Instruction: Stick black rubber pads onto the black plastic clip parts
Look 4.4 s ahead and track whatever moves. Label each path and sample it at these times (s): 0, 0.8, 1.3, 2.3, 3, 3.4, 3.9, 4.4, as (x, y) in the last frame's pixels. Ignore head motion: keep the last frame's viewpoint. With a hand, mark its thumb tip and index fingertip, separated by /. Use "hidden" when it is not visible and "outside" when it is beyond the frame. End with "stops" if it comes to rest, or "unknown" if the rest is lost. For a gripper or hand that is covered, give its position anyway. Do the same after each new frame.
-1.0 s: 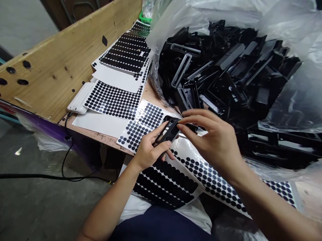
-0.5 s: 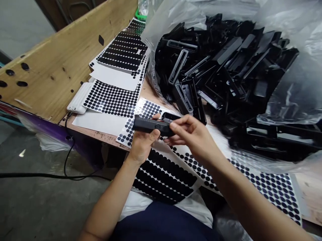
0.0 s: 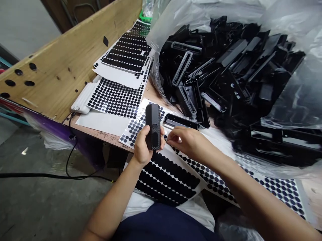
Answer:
black plastic clip part: (153, 127) (158, 129) (157, 129) (139, 134) (120, 122) (167, 129) (160, 125) (167, 127)
black plastic clip part: (181, 123) (181, 123) (181, 123) (181, 123) (181, 123) (181, 123) (194, 139) (183, 137)
sheet of oblong black rubber pads: (166, 179) (166, 179) (166, 179) (175, 168) (163, 164) (164, 167) stops
left hand: (150, 122)/(163, 130) (155, 126)/(162, 136) (160, 126)/(164, 134) (165, 148)/(153, 141) (140, 128)/(136, 125) (170, 123)/(181, 120) (162, 120)/(169, 115) (187, 141)/(179, 122)
right hand: (169, 140)/(169, 143) (157, 129)/(163, 131) (168, 122)/(175, 122) (180, 160)/(178, 150) (183, 156)/(175, 141) (191, 138)/(189, 131) (212, 131)/(200, 139) (203, 139)/(200, 140)

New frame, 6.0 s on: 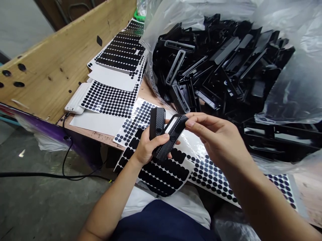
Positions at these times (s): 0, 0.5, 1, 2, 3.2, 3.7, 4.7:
left hand: (172, 133)/(172, 124) (170, 133)/(171, 124) (171, 133)/(171, 124) (172, 134)/(170, 124) (173, 134)/(170, 120) (170, 130)/(167, 117) (168, 130)/(163, 121)
right hand: (185, 121)/(186, 124) (185, 121)/(187, 124) (184, 122)/(185, 124) (184, 123)/(184, 124) (199, 132)/(199, 137) (197, 156)/(200, 159) (169, 131)/(176, 137)

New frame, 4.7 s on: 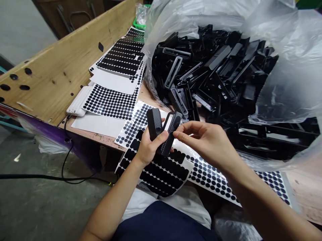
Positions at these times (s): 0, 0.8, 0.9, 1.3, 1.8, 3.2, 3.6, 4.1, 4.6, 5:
black plastic clip part: (154, 124) (143, 120) (143, 119) (148, 122) (132, 120) (138, 122) (138, 121) (138, 122) (141, 122) (144, 120)
black plastic clip part: (169, 133) (158, 125) (157, 125) (162, 118) (141, 112) (149, 114) (149, 114) (150, 114) (155, 115) (157, 115)
black plastic clip part: (178, 101) (186, 101) (194, 100) (167, 140) (150, 129) (157, 130) (157, 130) (157, 130) (161, 133) (162, 130)
left hand: (168, 131)/(164, 122) (153, 121)/(159, 120) (154, 120)/(159, 121) (162, 129)/(160, 122) (145, 124)/(152, 123) (154, 123)/(156, 122) (154, 124)/(155, 119) (154, 124)/(155, 124) (158, 126)/(159, 122) (159, 123)/(159, 118)
right hand: (170, 132)/(176, 138) (190, 111)/(196, 102) (199, 114)/(204, 102) (180, 127)/(165, 116) (160, 115)/(158, 117) (155, 128)/(163, 131) (156, 127)/(162, 131) (159, 128)/(163, 130) (179, 126)/(182, 127) (186, 169)/(184, 171)

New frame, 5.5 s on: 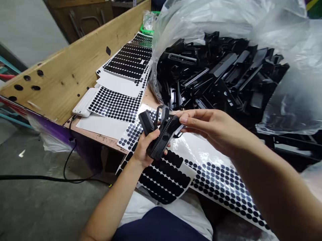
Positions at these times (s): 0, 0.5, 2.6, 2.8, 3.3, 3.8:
black plastic clip part: (147, 124) (147, 124) (194, 135) (285, 229) hidden hidden
black plastic clip part: (162, 118) (162, 118) (209, 133) (294, 232) hidden hidden
black plastic clip part: (164, 137) (164, 138) (213, 147) outside hidden hidden
black plastic clip part: (184, 122) (184, 122) (184, 122) (184, 122) (184, 122) (195, 108)
right hand: (177, 119)/(178, 124) (174, 121)/(176, 124) (196, 152)/(208, 119) outside/(260, 202) (300, 194)/(281, 184) (194, 111)/(187, 114)

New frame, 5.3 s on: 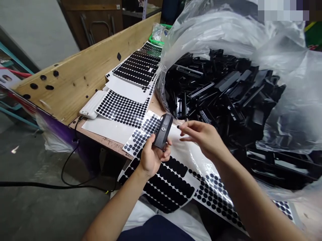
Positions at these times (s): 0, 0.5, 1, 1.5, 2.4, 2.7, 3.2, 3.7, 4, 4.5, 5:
black plastic clip part: (163, 131) (171, 133) (169, 133) (169, 132) (183, 143) (189, 161) (178, 147) (180, 152) stops
left hand: (156, 131)/(169, 141) (162, 137)/(174, 148) (161, 137)/(172, 150) (160, 137)/(172, 150) (175, 144)/(184, 152) (189, 159)/(193, 149) (178, 141)/(183, 142) (179, 148)/(189, 151) stops
right hand: (175, 126)/(177, 130) (174, 132)/(176, 137) (174, 132)/(176, 137) (170, 133)/(175, 138) (181, 131)/(180, 120) (197, 142)/(186, 137) (195, 179)/(193, 183) (200, 139)/(199, 143) (197, 139)/(197, 143) (195, 140)/(195, 143) (194, 139)/(195, 143)

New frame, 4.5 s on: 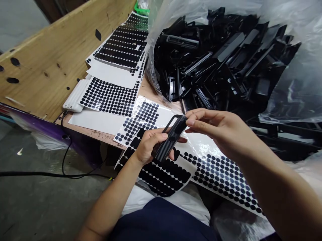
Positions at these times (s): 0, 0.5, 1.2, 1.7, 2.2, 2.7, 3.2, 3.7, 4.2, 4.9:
black plastic clip part: (170, 138) (170, 139) (169, 139) (169, 140) (169, 139) (169, 139) (159, 130) (159, 128) (165, 123) (158, 119)
black plastic clip part: hidden hidden hidden hidden hidden hidden (208, 98) (203, 111) (174, 138) (170, 132)
left hand: (169, 134)/(182, 134) (170, 134)/(182, 135) (170, 135)/(182, 135) (169, 135)/(182, 136) (170, 135)/(181, 137) (171, 135)/(179, 138) (163, 123)/(169, 131) (162, 120)/(167, 114) (178, 135)/(172, 128) (169, 128)/(167, 127)
right hand: (185, 122)/(187, 126) (183, 122)/(187, 126) (186, 121)/(188, 126) (185, 121)/(187, 127) (185, 122)/(187, 125) (182, 121)/(180, 112) (209, 106)/(205, 103) (217, 112)/(201, 118) (192, 132)/(190, 128) (189, 138)/(189, 142)

